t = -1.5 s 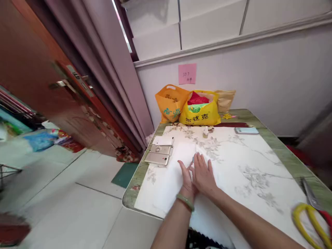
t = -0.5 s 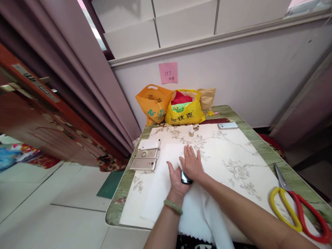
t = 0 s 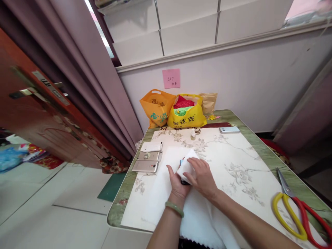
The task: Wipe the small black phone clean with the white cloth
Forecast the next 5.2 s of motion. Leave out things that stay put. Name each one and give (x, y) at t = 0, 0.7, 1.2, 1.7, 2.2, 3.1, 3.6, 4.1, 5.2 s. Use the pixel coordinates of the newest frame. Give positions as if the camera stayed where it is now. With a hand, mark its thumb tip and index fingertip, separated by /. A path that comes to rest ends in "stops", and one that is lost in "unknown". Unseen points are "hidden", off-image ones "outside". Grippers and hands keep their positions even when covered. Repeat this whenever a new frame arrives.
small black and silver-blue phone: (184, 174) hidden hidden (187, 180) (185, 179) (183, 179) (183, 178) (188, 178) (193, 168)
white cloth: (194, 204) (195, 204) (192, 205) (195, 207) (194, 203) (199, 201) (197, 198) (202, 195) (210, 186)
left hand: (171, 164)/(184, 160) (174, 165)/(186, 162) (173, 167)/(180, 157) (172, 164)/(188, 158) (169, 165)/(178, 158) (172, 165)/(184, 161) (171, 162)/(181, 156) (185, 164)/(190, 160) (187, 154)/(193, 151)
right hand: (185, 175)/(186, 163) (185, 168)/(181, 169) (171, 167)/(171, 160) (181, 161)/(181, 154) (174, 180)/(168, 167) (180, 177)/(178, 160) (175, 170)/(171, 159) (201, 177)/(207, 169) (198, 153)/(197, 150)

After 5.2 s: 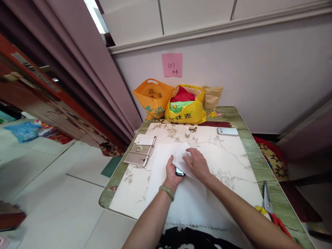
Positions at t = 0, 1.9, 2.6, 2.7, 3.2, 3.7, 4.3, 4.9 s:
small black and silver-blue phone: (179, 170) (176, 165) (176, 165) (176, 165) (175, 165) (180, 170) (181, 164) (176, 151)
white cloth: (189, 192) (185, 192) (179, 192) (179, 192) (182, 191) (184, 191) (184, 189) (182, 193)
left hand: (175, 156)/(183, 153) (175, 158)/(176, 153) (161, 160)/(169, 154) (162, 158)/(170, 152) (176, 159)/(178, 155) (180, 160)/(182, 158) (183, 155)/(182, 160) (174, 146)/(175, 152)
right hand: (185, 159)/(186, 153) (185, 148)/(183, 145) (162, 165)/(160, 156) (163, 161)/(161, 155) (181, 147)/(178, 144) (176, 151)/(173, 149) (185, 149)/(184, 155) (181, 153)/(182, 161)

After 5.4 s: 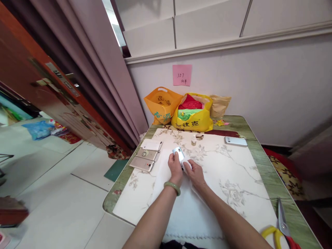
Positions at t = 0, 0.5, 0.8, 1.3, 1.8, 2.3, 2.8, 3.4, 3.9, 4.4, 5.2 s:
small black and silver-blue phone: (179, 157) (184, 175) (184, 174) (189, 166) (190, 164) (187, 152) (183, 158) (185, 173) (191, 166) (189, 152) (182, 165)
white cloth: (187, 203) (187, 200) (188, 199) (189, 199) (190, 199) (189, 199) (186, 197) (188, 199) (191, 198) (191, 197) (193, 193)
left hand: (176, 152)/(178, 157) (185, 178)/(183, 179) (192, 170)/(187, 174) (192, 161)/(188, 169) (192, 158)/(190, 163) (185, 149)/(185, 154) (183, 159)/(180, 160) (192, 169)/(188, 174) (194, 162)/(190, 169) (189, 150)/(188, 155) (173, 159)/(180, 158)
right hand: (185, 163)/(187, 168) (188, 163)/(189, 168) (191, 162)/(192, 168) (197, 158)/(193, 163) (198, 157)/(193, 163) (191, 160)/(188, 164) (193, 159)/(192, 163) (193, 161)/(192, 167) (199, 158)/(194, 163) (194, 159)/(190, 163) (213, 154)/(209, 152)

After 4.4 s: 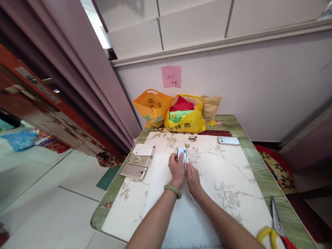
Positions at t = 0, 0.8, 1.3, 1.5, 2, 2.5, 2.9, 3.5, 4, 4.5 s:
small black and silver-blue phone: (182, 157) (176, 172) (172, 174) (170, 175) (173, 173) (169, 176) (174, 172) (176, 176) (178, 180) (174, 175)
white cloth: (186, 206) (188, 201) (178, 210) (179, 207) (180, 205) (180, 206) (186, 202) stops
left hand: (182, 155)/(181, 160) (166, 166)/(174, 164) (161, 167)/(173, 165) (163, 167)/(173, 164) (164, 168)/(173, 164) (165, 167)/(172, 165) (173, 175)/(174, 164) (177, 175)/(177, 165) (169, 167)/(179, 166) (173, 172)/(176, 165)
right hand: (188, 165)/(184, 169) (207, 158)/(202, 155) (165, 188)/(165, 169) (167, 178)/(168, 162) (187, 166)/(185, 158) (169, 179)/(166, 165) (196, 155)/(192, 157) (183, 168)/(182, 168) (178, 177)/(179, 176) (192, 154)/(194, 157)

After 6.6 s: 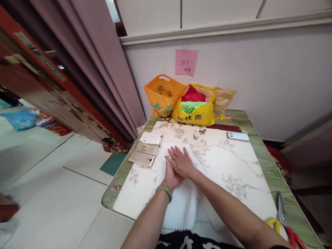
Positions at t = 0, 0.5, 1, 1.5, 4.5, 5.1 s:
small black and silver-blue phone: hidden (181, 164) (179, 169) (181, 168) (181, 176) hidden
white cloth: (187, 192) (190, 196) (188, 193) (189, 187) (187, 196) (184, 200)
left hand: (168, 155)/(181, 151) (168, 156)/(184, 154) (170, 155)/(184, 152) (181, 158)/(185, 154) (171, 157)/(188, 155) (170, 160)/(183, 158)
right hand: (169, 160)/(168, 150) (183, 167)/(182, 153) (174, 158)/(175, 146) (207, 196)/(211, 193) (175, 158)/(176, 147) (172, 174)/(176, 157)

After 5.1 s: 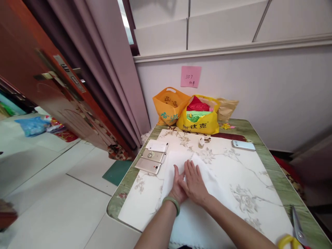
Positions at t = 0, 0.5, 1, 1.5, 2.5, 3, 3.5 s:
left hand: (177, 166)/(190, 165) (182, 164)/(198, 165) (182, 166)/(196, 167) (182, 165)/(198, 167) (184, 166)/(202, 168) (184, 166)/(201, 170) (181, 166)/(194, 163)
right hand: (179, 181)/(184, 164) (185, 176)/(187, 163) (188, 180)/(187, 166) (190, 177)/(191, 164) (206, 168)/(204, 168) (203, 171)/(202, 173) (182, 175)/(183, 163)

